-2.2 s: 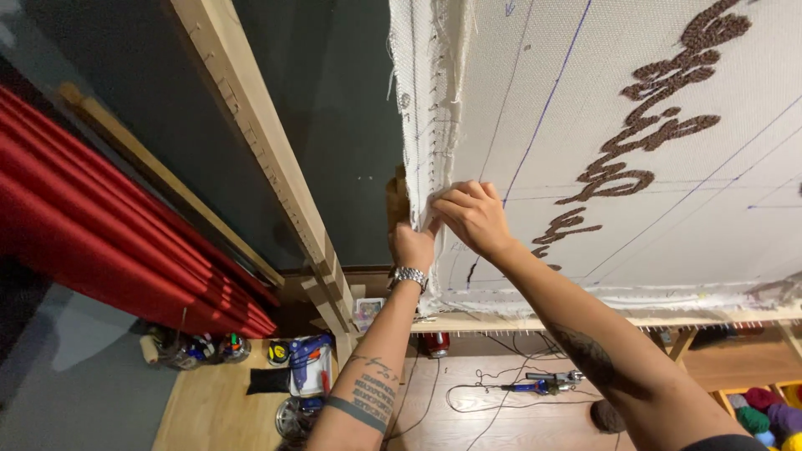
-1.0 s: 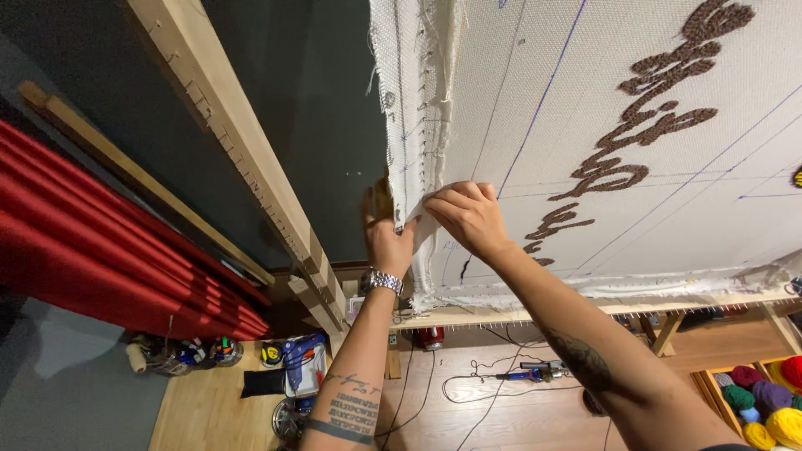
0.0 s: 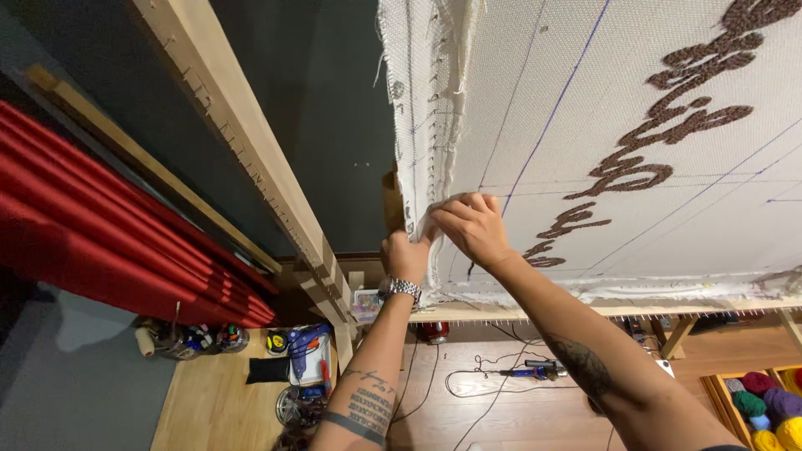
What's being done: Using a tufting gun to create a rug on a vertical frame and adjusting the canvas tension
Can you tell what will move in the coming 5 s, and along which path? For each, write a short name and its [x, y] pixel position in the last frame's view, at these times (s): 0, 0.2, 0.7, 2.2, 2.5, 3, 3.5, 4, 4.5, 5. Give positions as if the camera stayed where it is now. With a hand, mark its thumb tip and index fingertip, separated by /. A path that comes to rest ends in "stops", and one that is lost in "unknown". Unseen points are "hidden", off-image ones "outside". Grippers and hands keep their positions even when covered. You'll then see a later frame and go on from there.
white tufting canvas with brown lettering: [604, 148] [603, 145] [601, 146] [542, 216] [544, 220] [546, 219] [546, 222] [549, 225] [544, 226] [541, 225]
left hand: [433, 235]/[415, 243] [431, 236]/[415, 241] [430, 240]/[415, 241] [425, 250]/[414, 258] [419, 252]/[410, 261] [424, 253]/[411, 262] [430, 267]/[415, 275] [437, 256]/[419, 259] [425, 257]/[414, 269] [432, 263]/[410, 272]
right hand: [437, 215]/[436, 215] [439, 217]/[435, 215] [448, 232]/[443, 226] [430, 258]/[431, 258] [434, 261]/[434, 261] [436, 257]/[436, 261] [429, 267]/[429, 264] [430, 272]/[431, 272] [429, 272]/[430, 271] [435, 275]/[436, 274]

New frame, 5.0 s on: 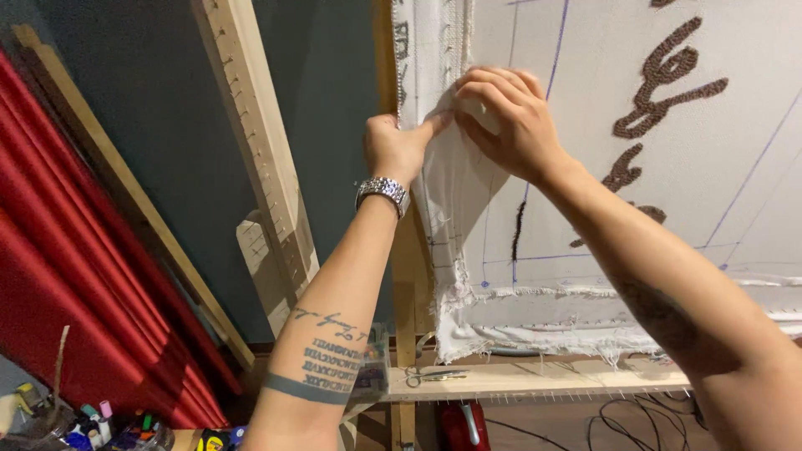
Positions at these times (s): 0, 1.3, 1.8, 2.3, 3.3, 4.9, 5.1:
white tufting canvas with brown lettering: [612, 163] [617, 188] [609, 177] [663, 204] stops
left hand: [452, 116]/[414, 142] [451, 144]/[407, 158] [447, 146]/[429, 158] [489, 183]/[481, 136] [545, 290]/[529, 238] [529, 317]/[522, 269] [529, 320]/[523, 273]
right hand: [459, 114]/[461, 97] [461, 143]/[463, 134] [460, 153]/[460, 134] [552, 192]/[589, 153] [578, 264]/[600, 228] [570, 278]/[591, 241] [559, 275]/[577, 248]

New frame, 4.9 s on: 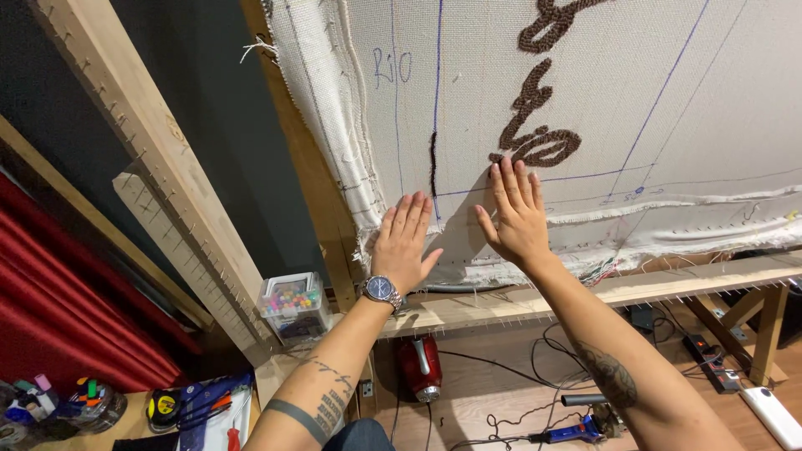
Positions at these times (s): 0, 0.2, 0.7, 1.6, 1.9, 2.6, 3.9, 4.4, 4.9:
silver and blue tufting gun: [586, 423] [586, 423] [586, 423] [631, 388] [632, 395] [625, 408] [620, 320] [626, 326] [594, 300]
left hand: [441, 250]/[429, 202] [442, 253]/[431, 206] [438, 280]/[437, 243] [614, 410]/[597, 384] [614, 419]/[598, 398] [567, 394]/[557, 402] [539, 308]/[537, 297] [529, 309]/[537, 317] [512, 307]/[520, 310]
right hand: [475, 207]/[491, 167] [466, 205]/[479, 175] [442, 204]/[444, 200] [686, 368]/[691, 381] [697, 409]/[718, 392] outside [647, 383]/[635, 380] [664, 391]/[646, 377] [639, 352]/[637, 358]

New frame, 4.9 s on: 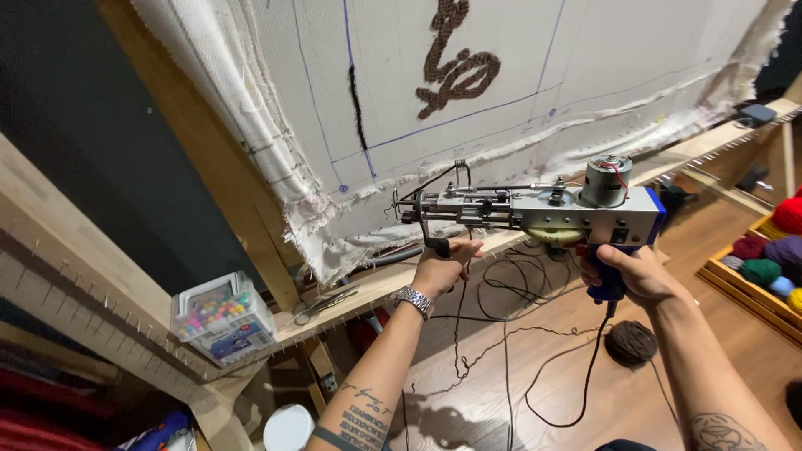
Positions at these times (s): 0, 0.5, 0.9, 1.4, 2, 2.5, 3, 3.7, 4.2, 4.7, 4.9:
silver and blue tufting gun: [558, 213] [524, 219] [573, 210] [550, 189] [549, 232] [546, 232] [533, 235] [522, 233] [466, 223] [478, 223] [475, 221]
left hand: [475, 246]/[483, 247] [451, 252]/[443, 244] [480, 247]/[458, 226] [461, 215]/[443, 192] [470, 240]/[444, 216] [467, 238]/[439, 215] [458, 239]/[434, 218] [454, 234]/[428, 214] [418, 219]/[401, 211] [356, 212]/[339, 207] [346, 204]/[333, 199]
right hand: [601, 253]/[595, 261] [571, 250]/[551, 252] [609, 252]/[579, 258] [577, 239]/[557, 242] [559, 315]/[553, 303] [557, 321]/[552, 306] [548, 322]/[542, 314] [541, 329]/[544, 331] [501, 309]/[494, 298] [479, 297]/[474, 290] [477, 295]/[471, 291]

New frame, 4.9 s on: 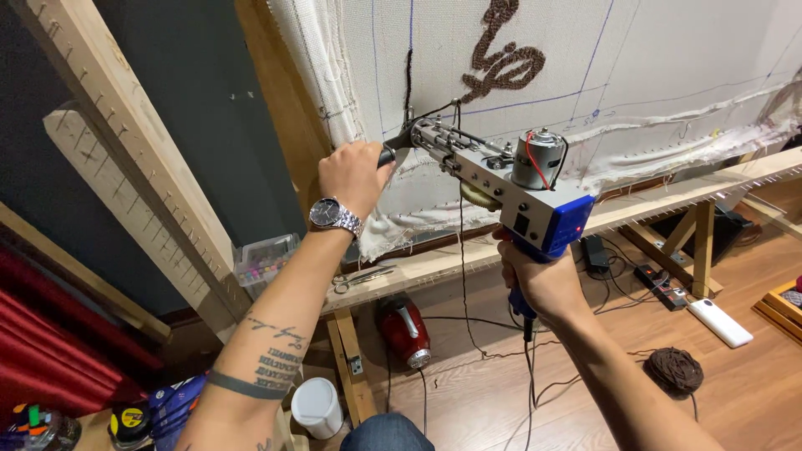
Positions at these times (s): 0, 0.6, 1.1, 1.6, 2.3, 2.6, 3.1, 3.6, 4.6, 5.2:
silver and blue tufting gun: [504, 183] [501, 179] [501, 176] [498, 179] [500, 169] [502, 171] [502, 167] [558, 186] [631, 201] [653, 200]
left hand: [388, 167]/[377, 162] [384, 158]/[372, 151] [382, 154]/[372, 144] [380, 151]/[371, 142] [377, 140]/[366, 129] [377, 140]/[368, 128] [380, 137]/[371, 126] [462, 193]/[456, 177] [527, 211]/[528, 208] [420, 136]/[418, 137]
right hand: [500, 246]/[495, 242] [497, 240]/[489, 232] [495, 238]/[491, 245] [493, 244]/[484, 245] [487, 237]/[477, 224] [485, 234]/[472, 231] [491, 234]/[481, 223] [554, 255]/[559, 250] [644, 268]/[643, 250] [662, 271]/[652, 246]

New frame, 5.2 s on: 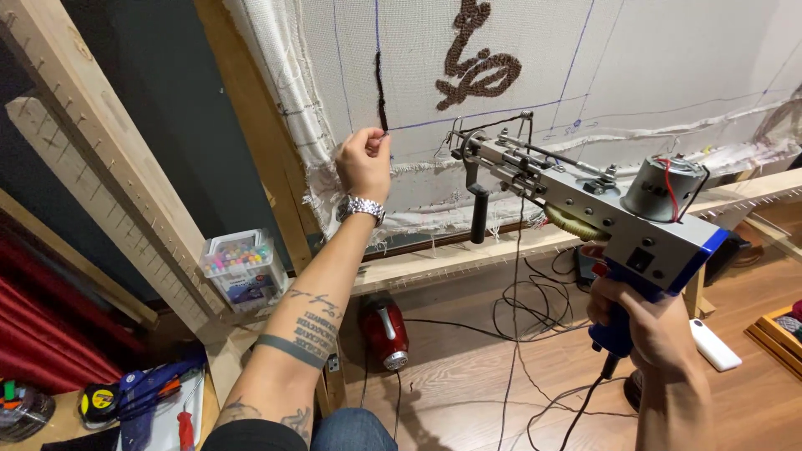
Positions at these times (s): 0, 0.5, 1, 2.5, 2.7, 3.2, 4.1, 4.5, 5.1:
silver and blue tufting gun: [595, 210] [567, 208] [536, 201] [515, 181] [505, 179] [463, 183] [457, 168] [457, 160] [452, 162]
left hand: [386, 136]/[384, 137] [434, 200]/[433, 193] [469, 222]/[473, 218] [461, 220]/[458, 214] [456, 213]/[454, 211] [383, 188]/[376, 190] [362, 163]/[355, 163] [360, 156]/[353, 156] [357, 149]/[349, 146]
right hand: [598, 283]/[593, 257] [574, 282]/[565, 259] [542, 277]/[532, 242] [514, 252]/[521, 252] [502, 250]/[500, 235] [466, 251]/[463, 242] [447, 244]/[440, 230] [448, 237]/[441, 225] [433, 232]/[428, 226]

